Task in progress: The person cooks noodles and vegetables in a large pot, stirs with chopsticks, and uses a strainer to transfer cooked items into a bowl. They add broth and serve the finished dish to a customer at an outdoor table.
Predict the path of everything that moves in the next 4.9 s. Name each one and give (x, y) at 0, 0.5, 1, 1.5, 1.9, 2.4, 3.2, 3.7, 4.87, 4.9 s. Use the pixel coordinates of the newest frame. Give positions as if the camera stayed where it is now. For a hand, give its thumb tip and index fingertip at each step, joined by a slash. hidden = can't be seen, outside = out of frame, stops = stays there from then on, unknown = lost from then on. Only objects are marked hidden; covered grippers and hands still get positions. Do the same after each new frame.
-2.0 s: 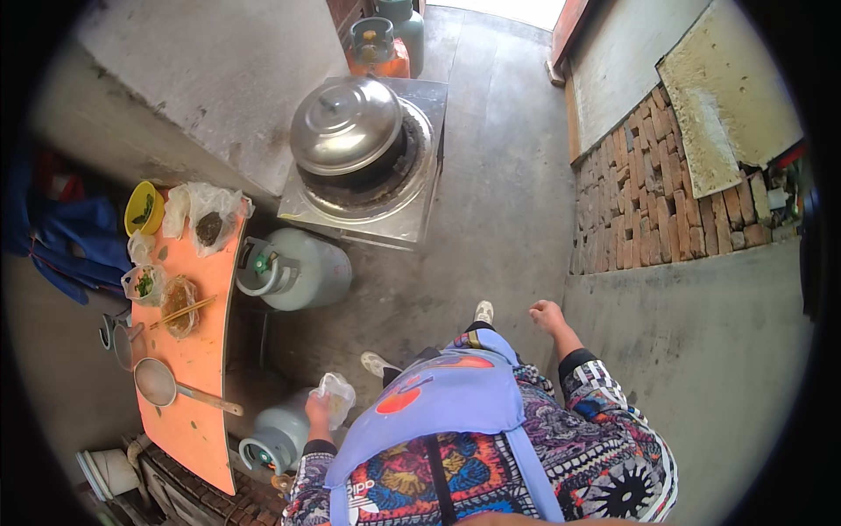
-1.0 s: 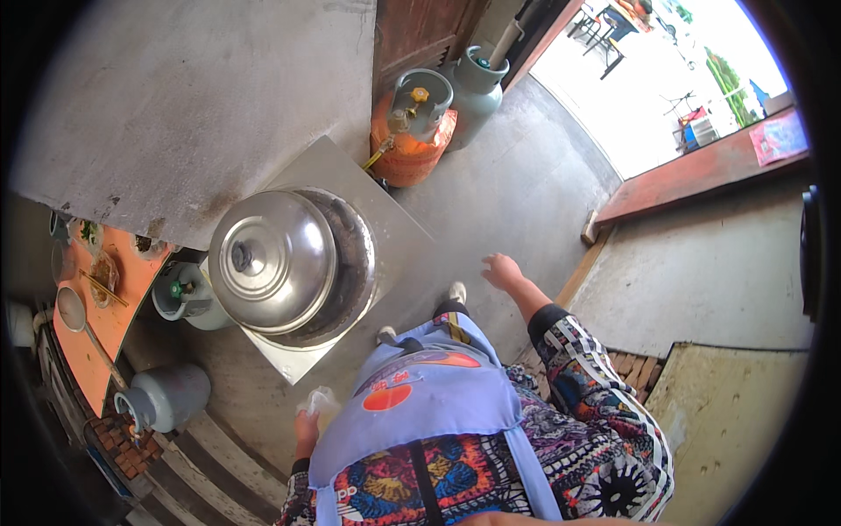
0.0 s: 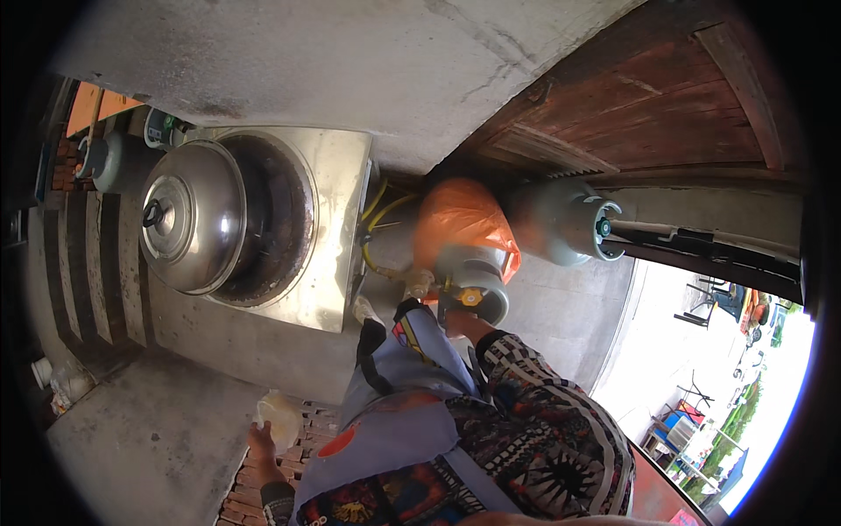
clear plastic noodle bag: (279, 419) (276, 409) (291, 409) (295, 408) (301, 407) (298, 407) (302, 404) (301, 398) stops
orange-wrapped gas cylinder: (465, 247) (473, 248) (479, 233) (483, 229) (469, 246) (478, 236) (476, 245) (485, 231) (485, 208) (485, 206)
left hand: (268, 422)/(261, 426) (267, 413)/(260, 415) (279, 411)/(272, 412) (286, 408)/(274, 408) (293, 409)/(285, 412) (291, 410)/(283, 412) (291, 404)/(283, 406) stops
right hand: (452, 327)/(452, 322) (462, 315)/(460, 305) (480, 280)/(481, 275) (484, 271)/(483, 266) (466, 328)/(463, 310) (472, 297)/(474, 285) (476, 318)/(469, 308) (486, 293)/(486, 275) (501, 245)/(501, 237) (504, 237)/(504, 230)

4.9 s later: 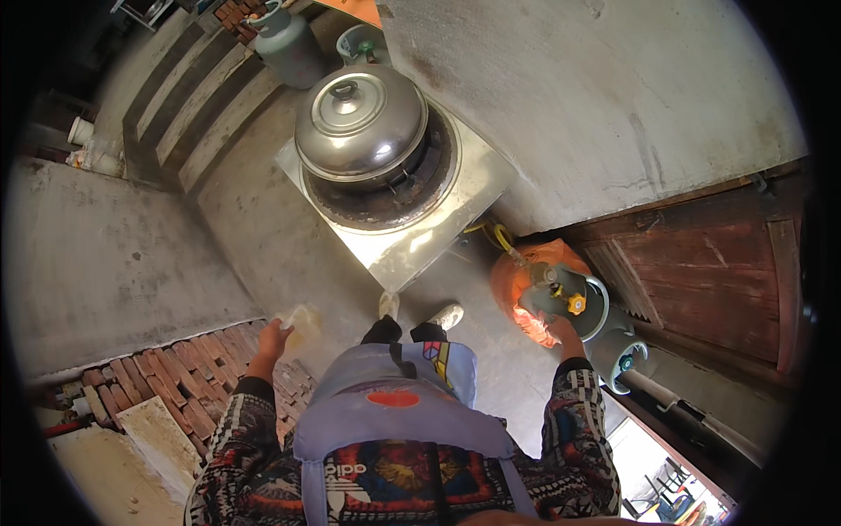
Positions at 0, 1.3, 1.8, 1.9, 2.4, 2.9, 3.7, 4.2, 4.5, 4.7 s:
clear plastic noodle bag: (302, 329) (252, 264) (216, 212) (213, 197) (207, 126) (228, 70) (253, 40) (262, 45) (274, 54) (273, 60)
orange-wrapped gas cylinder: (547, 292) (546, 273) stops
domed steel pot lid: (360, 121) (362, 123) (423, 90) (439, 90) (315, 37) outside outside stops
pair of long wooden chopsticks: hidden hidden hidden outside outside outside (388, 1) (255, 86) (296, 148) (295, 146)
left hand: (292, 328)/(283, 325) (242, 263)/(238, 264) (211, 205)/(208, 208) (208, 190)/(205, 194) (203, 119)/(200, 121) (223, 69)/(218, 72) (250, 37)/(248, 36) (267, 39)/(265, 38) (273, 44)/(274, 43) (274, 50)/(275, 48)
right hand: (545, 325)/(548, 320) (359, 100)/(362, 82) (426, 101)/(434, 97) (443, 104)/(448, 100) (315, 31)/(316, 21) outside (382, 16)/(380, 14) (199, 147)/(215, 146) (294, 151)/(297, 168) (285, 145)/(291, 161)

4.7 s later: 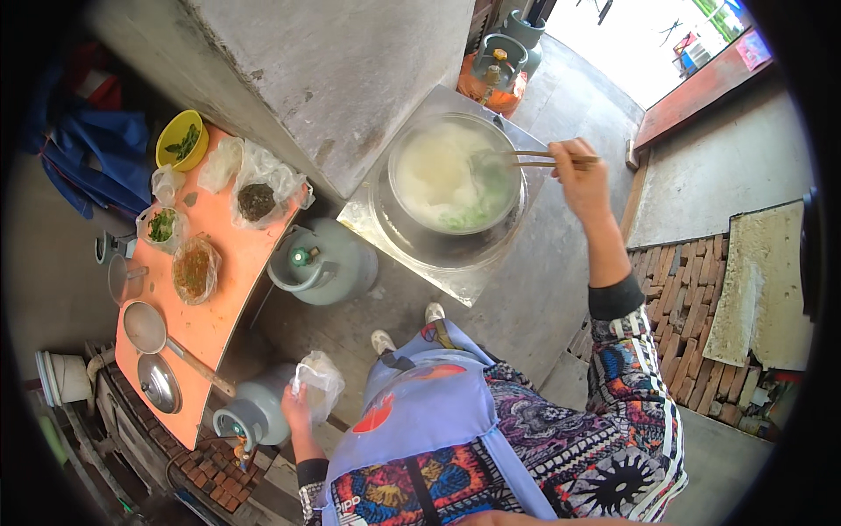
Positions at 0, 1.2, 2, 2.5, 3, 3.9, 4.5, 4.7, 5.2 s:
clear plastic noodle bag: (318, 385) (321, 365) (270, 355) (244, 291) (402, 216) (496, 165) (507, 181) (505, 183) (504, 191)
pair of long wooden chopsticks: (539, 159) (535, 154) (243, 231) (224, 219) stops
left hand: (304, 386)/(300, 388) (313, 365)/(307, 364) (279, 357)/(278, 360) (270, 301)/(267, 300) (371, 230)/(379, 217) (463, 192)/(484, 184) (457, 196)/(484, 190) (449, 192)/(479, 187) (428, 190)/(448, 185)
right hand: (553, 149)/(553, 157) (576, 122)/(569, 138) (272, 263)/(264, 263) (280, 290)/(278, 269) (520, 222)/(485, 201) (556, 164)/(543, 155) (573, 177)/(552, 166) (574, 198)/(556, 189) (577, 199)/(555, 189)

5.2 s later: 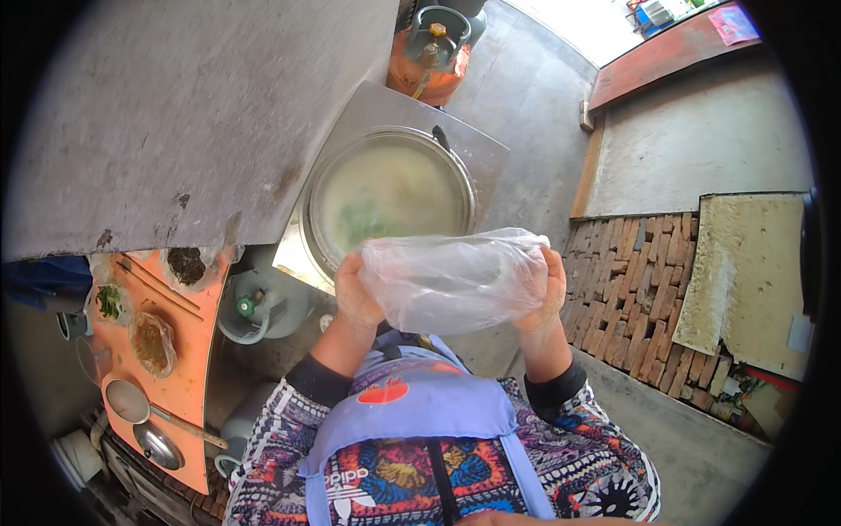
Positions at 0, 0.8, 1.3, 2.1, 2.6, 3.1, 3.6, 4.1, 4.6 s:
clear plastic noodle bag: (453, 280) (209, 362) (189, 204) (155, 235) stops
pair of long wooden chopsticks: (159, 287) (159, 287) (159, 287) (168, 279) (190, 360) (381, 445) (460, 290) (512, 302) (497, 289)
left hand: (357, 253)/(382, 242) (214, 342)/(220, 313) (196, 410)/(195, 404) (205, 395)/(203, 389) (197, 360)/(211, 342) (350, 417)/(370, 416) (324, 422)/(324, 407) (297, 422)/(299, 412) (289, 416)/(289, 406)
right hand: (546, 246)/(519, 238) (259, 366)/(225, 346) (206, 213)/(205, 193) (220, 305)/(220, 291) (270, 398)/(279, 395) (443, 442)/(434, 421) (447, 279)/(447, 266) (500, 259)/(497, 258) (518, 235)/(513, 240)

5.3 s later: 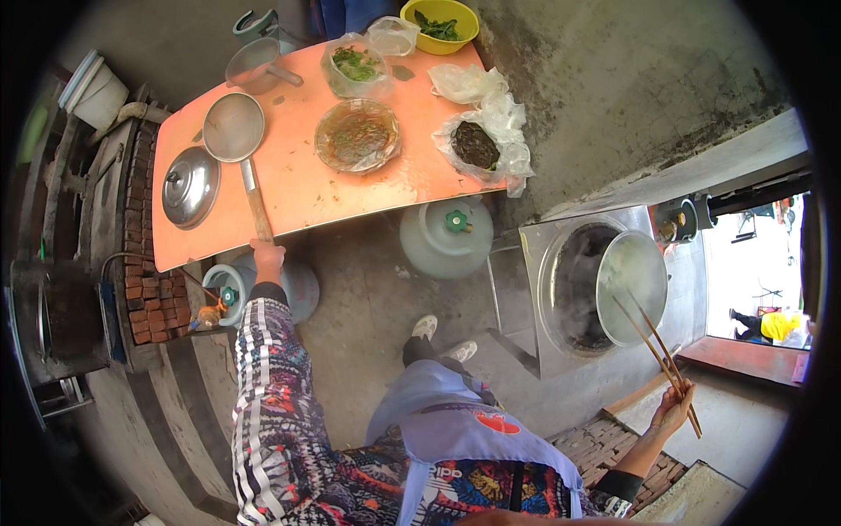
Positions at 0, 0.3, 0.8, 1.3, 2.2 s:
pair of long wooden chopsticks: (658, 359) (658, 361) (665, 378) (654, 361) (672, 345)
mesh strainer with wooden handle: (234, 129) (241, 167) (279, 254) (429, 396) (450, 373)
left hand: (280, 247)/(258, 243) (315, 267)/(308, 270) (326, 306)/(328, 312) (402, 405)/(403, 404) (424, 383)/(421, 381)
right hand: (695, 386)/(686, 379) (691, 397)/(683, 388) (685, 405)/(679, 396) (675, 379)/(669, 373) (697, 352)/(689, 349)

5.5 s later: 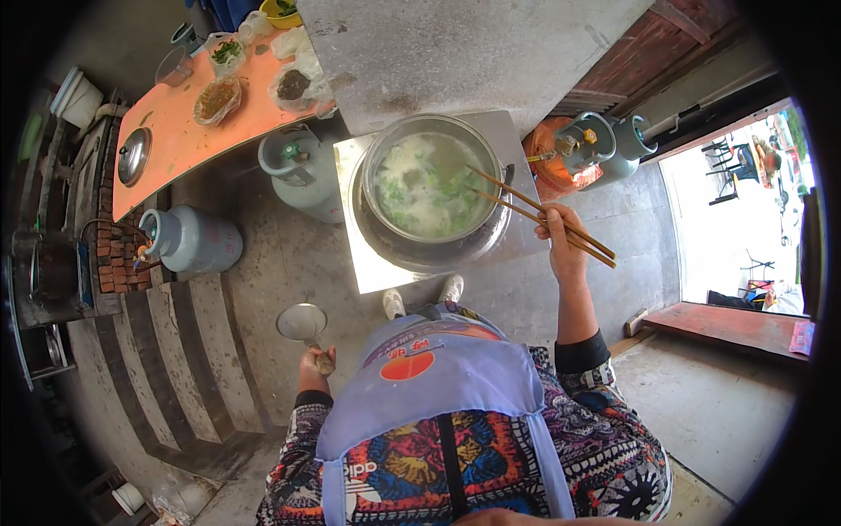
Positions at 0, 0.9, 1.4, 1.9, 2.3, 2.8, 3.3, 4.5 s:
pair of long wooden chopsticks: (541, 216) (541, 214) (535, 205) (478, 199) (537, 211) (517, 214) (531, 202) (529, 223)
right hand: (551, 212)/(544, 209) (551, 210)/(544, 207) (536, 198)/(531, 198) (482, 196)/(475, 193) (538, 199)/(533, 202) (514, 207)/(513, 208) (529, 194)/(530, 195) (581, 235)/(567, 235)

